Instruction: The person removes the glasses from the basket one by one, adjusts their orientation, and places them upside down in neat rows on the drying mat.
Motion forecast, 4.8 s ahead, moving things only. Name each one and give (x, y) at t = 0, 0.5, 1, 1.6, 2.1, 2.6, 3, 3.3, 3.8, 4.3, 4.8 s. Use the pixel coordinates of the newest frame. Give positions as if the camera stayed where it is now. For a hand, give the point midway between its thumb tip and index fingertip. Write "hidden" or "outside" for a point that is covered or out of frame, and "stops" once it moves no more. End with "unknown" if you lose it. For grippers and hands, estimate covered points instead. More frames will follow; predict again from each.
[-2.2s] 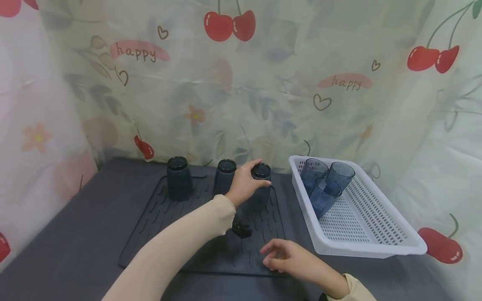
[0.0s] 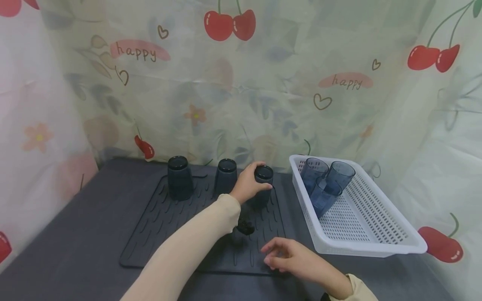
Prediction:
right hand: (263, 251) (268, 238) (285, 212) (302, 193) (310, 184) (317, 176) (318, 172) (317, 172) (313, 172) (311, 176) (311, 177)

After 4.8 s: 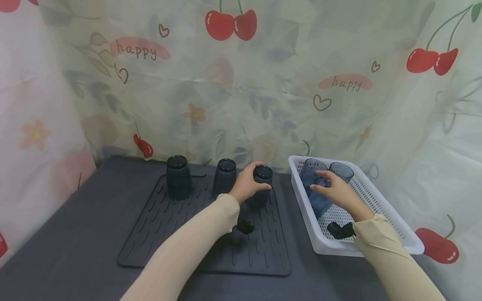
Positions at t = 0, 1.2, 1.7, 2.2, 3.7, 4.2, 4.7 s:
dark blue translucent glass: (322, 200) (322, 198) (322, 197) (322, 198) (325, 204) (326, 201) (332, 190)
left hand: (267, 173) (266, 173) (267, 173) (267, 173) (267, 174) (265, 170) (258, 168)
right hand: (310, 177) (315, 179) (315, 180) (315, 183) (317, 191) (318, 185) (329, 175)

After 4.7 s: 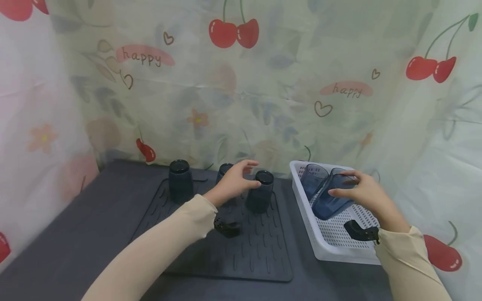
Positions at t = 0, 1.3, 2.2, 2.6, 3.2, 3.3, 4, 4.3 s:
dark blue translucent glass: (334, 195) (319, 177) (284, 189) (278, 192) (272, 197) (270, 197) (265, 196) (263, 196)
left hand: (260, 172) (242, 171) (254, 185) (259, 191) (261, 197) (260, 198) (253, 192) (249, 186)
right hand: (330, 180) (328, 166) (299, 180) (293, 183) (288, 188) (287, 188) (283, 192) (278, 199)

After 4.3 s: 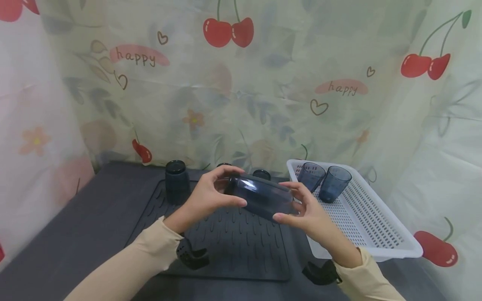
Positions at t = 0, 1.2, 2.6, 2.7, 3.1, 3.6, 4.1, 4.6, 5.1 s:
dark blue translucent glass: (260, 196) (222, 199) (167, 204) (167, 207) (165, 216) stops
left hand: (245, 186) (224, 180) (180, 184) (179, 187) (178, 196) (178, 199) stops
right hand: (275, 198) (261, 244) (262, 245) (262, 245) (262, 246) (262, 246) (261, 246) stops

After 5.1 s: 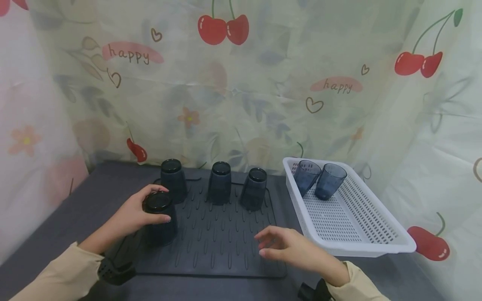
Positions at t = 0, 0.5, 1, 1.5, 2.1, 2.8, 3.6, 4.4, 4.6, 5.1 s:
dark blue translucent glass: (330, 181) (330, 181) (330, 181) (330, 181) (330, 181) (326, 181) (327, 181) (328, 187) (328, 191) (328, 201)
right hand: (256, 241) (263, 228) (283, 189) (310, 153) (329, 144) (331, 160) (330, 167) (326, 179) (328, 180) (323, 186)

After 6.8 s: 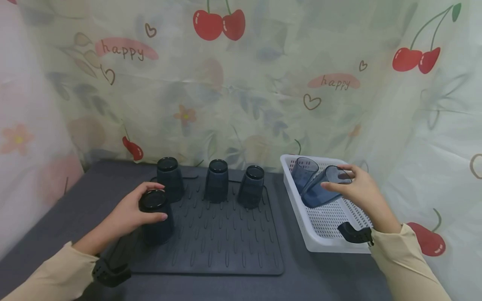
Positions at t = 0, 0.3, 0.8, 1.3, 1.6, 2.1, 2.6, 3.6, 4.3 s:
dark blue translucent glass: (325, 187) (326, 183) (320, 176) (302, 179) (290, 182) (271, 185) (256, 190) (248, 197) (247, 199)
left hand: (169, 198) (166, 194) (162, 178) (179, 174) (199, 181) (219, 187) (228, 190) (236, 199) (235, 201)
right hand: (326, 173) (328, 169) (324, 165) (307, 169) (296, 172) (283, 177) (272, 182) (263, 189) (261, 190)

